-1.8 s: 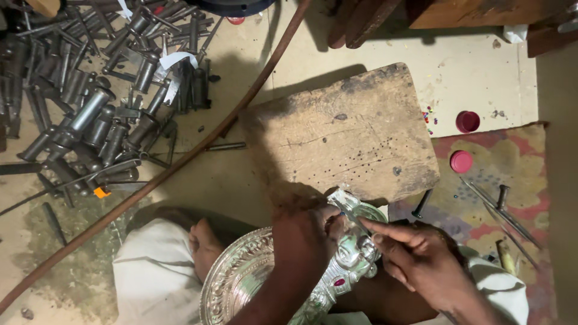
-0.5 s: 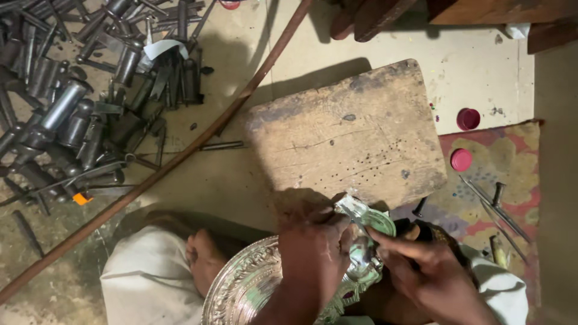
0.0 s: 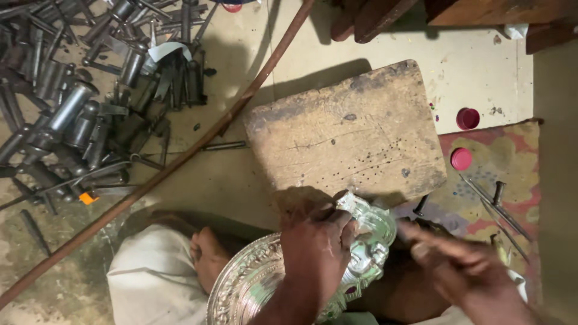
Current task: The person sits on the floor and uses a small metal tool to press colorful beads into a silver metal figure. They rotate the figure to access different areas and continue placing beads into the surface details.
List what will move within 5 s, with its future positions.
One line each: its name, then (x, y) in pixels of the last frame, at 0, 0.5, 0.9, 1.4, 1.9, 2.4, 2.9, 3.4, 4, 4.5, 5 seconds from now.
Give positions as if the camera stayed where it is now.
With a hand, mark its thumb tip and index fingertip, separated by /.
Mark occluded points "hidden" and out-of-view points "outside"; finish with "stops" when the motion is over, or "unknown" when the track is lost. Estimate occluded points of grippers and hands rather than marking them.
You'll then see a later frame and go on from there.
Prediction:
silver deity face figure: (303, 266) (312, 274) (328, 276) outside (353, 212) (406, 248) (416, 242) (418, 236) (521, 279) (442, 206) (469, 229)
flat metal file: (390, 226) (436, 261) (422, 247) (428, 238) (433, 248) (430, 277) (430, 278) (416, 237) (457, 246) (456, 233) (406, 234)
left hand: (349, 227)/(347, 222) (363, 194)/(350, 199) (383, 207)/(368, 201) unknown
right hand: (417, 250)/(406, 229) (425, 285)/(412, 292) (411, 269)/(398, 266) (435, 266)/(437, 241) (443, 293)/(444, 261) outside/(450, 298) outside/(464, 322) (437, 314)/(444, 274) (461, 313)/(489, 278) (456, 307)/(491, 277) (418, 304)/(437, 275)

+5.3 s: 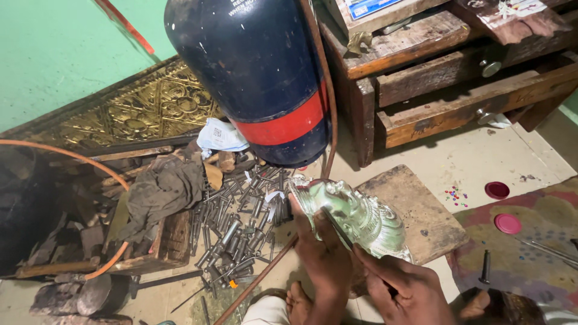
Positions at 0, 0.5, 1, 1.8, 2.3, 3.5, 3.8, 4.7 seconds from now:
flat metal file: (339, 230) (342, 227) (345, 224) (344, 225) (369, 221) (341, 222) (340, 227) (365, 225)
left hand: (318, 215)/(293, 193) (328, 217)/(293, 196) (331, 213)/(299, 194) (333, 217)/(300, 196) (320, 214)/(290, 192) (331, 216)/(302, 196) (321, 214)/(289, 189) (317, 222)/(286, 200)
right hand: (375, 277)/(361, 251) (375, 278)/(361, 251) (377, 274)/(364, 247) (383, 282)/(370, 258) (398, 271)/(391, 244) (362, 266)/(357, 247) (363, 270)/(357, 251) (397, 278)/(391, 250)

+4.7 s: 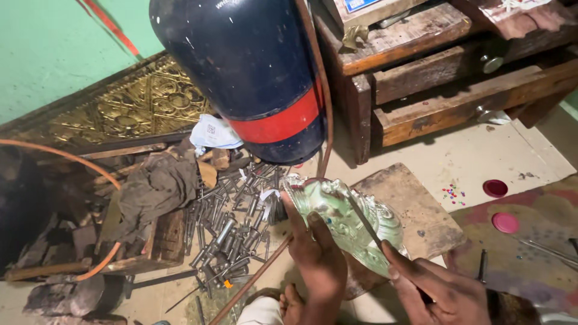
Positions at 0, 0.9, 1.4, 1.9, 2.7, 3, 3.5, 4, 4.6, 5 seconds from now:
silver deity face figure: (348, 218) (347, 219) (348, 222) (355, 222) (357, 222) (354, 219) (347, 216) (348, 211) (345, 223) (347, 235)
flat metal file: (365, 222) (343, 234) (336, 234) (336, 230) (336, 230) (329, 221) (316, 213) (318, 207) (339, 220) (453, 248)
left hand: (314, 218)/(283, 196) (326, 232)/(289, 206) (326, 231)/(287, 207) (325, 227)/(285, 206) (327, 228)/(285, 208) (331, 231)/(286, 210) (325, 229)/(285, 209) (327, 226)/(287, 203) (321, 234)/(281, 211) (306, 235)/(272, 212)
right hand: (397, 276)/(391, 248) (382, 279)/(371, 253) (375, 286)/(365, 263) (374, 286)/(358, 255) (372, 285)/(364, 261) (369, 280)/(364, 268) (366, 276)/(361, 263) (367, 277)/(358, 254) (394, 269)/(387, 239) (498, 307)/(492, 284)

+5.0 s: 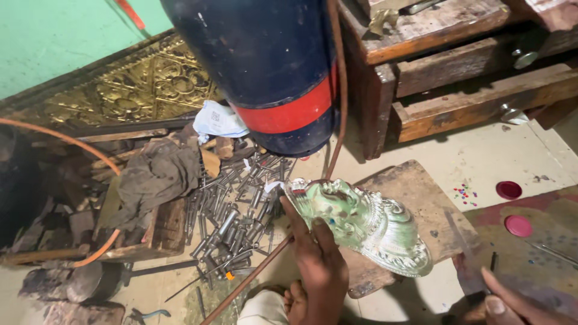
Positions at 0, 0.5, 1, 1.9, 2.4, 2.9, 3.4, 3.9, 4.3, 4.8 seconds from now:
silver deity face figure: (361, 224) (356, 225) (356, 215) (361, 209) (347, 233) (364, 215) (340, 209) (363, 208) (385, 206) (350, 218)
flat metal file: (462, 242) (470, 271) (483, 273) (479, 276) (473, 275) (491, 316) outside stops
left hand: (318, 222)/(283, 196) (314, 216)/(286, 190) (314, 215)/(298, 196) (327, 210)/(306, 193) (288, 252)/(290, 233) (319, 272)/(311, 255) (297, 258)/(294, 247) unknown
right hand: (498, 300)/(494, 277) (462, 303)/(455, 267) (478, 310)/(476, 272) (511, 321)/(507, 297) outside/(498, 300) outside outside outside (549, 280)/(554, 268) (477, 244)/(478, 226)

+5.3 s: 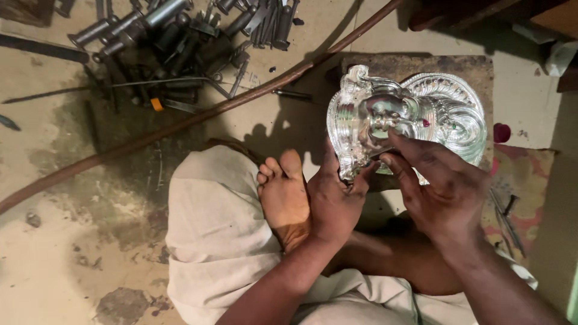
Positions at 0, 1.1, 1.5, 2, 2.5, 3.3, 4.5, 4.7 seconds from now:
silver deity face figure: (406, 125) (407, 111) (405, 111) (411, 108) (406, 121) (409, 125) (407, 118) (411, 115)
small steel punch: (387, 155) (361, 157) (362, 160) (358, 164) (404, 132) (393, 150) (365, 156) (364, 155)
left hand: (368, 168)/(332, 132) (372, 172)/(336, 127) (370, 172)/(341, 129) (375, 173)/(344, 133) (376, 164)/(334, 124) (367, 166)/(336, 133) (363, 176)/(333, 131) (367, 176)/(341, 137)
right hand: (390, 155)/(396, 132) (390, 169)/(362, 140) (392, 173)/(365, 147) (379, 172)/(351, 156) (413, 134)/(419, 115) (399, 155)/(410, 136) (397, 177)/(371, 150) (394, 177)/(371, 156)

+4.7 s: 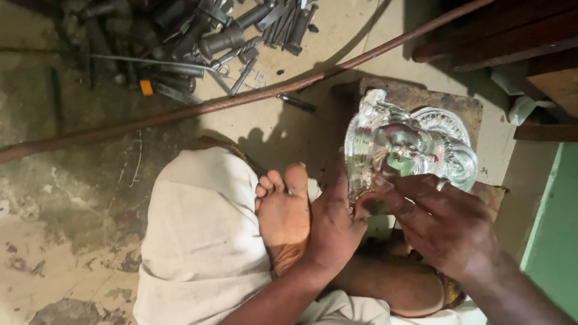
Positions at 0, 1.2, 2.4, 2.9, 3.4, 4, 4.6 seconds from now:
silver deity face figure: (410, 149) (379, 163) (379, 160) (382, 156) (386, 155) (375, 162) (375, 162)
small steel punch: (374, 187) (396, 202) (389, 185) (377, 182) (370, 183) (435, 244) (463, 225)
left hand: (364, 204)/(345, 160) (361, 195)/(341, 162) (354, 193)/(333, 159) (351, 192)/(331, 157) (352, 191)/(335, 156) (333, 111)/(313, 83) (344, 179)/(336, 156)
right hand: (399, 214)/(384, 191) (408, 208)/(422, 195) (394, 194)/(410, 176) (391, 193)/(396, 177) (391, 196)/(389, 184) (449, 239)/(455, 230) (473, 225)/(477, 222)

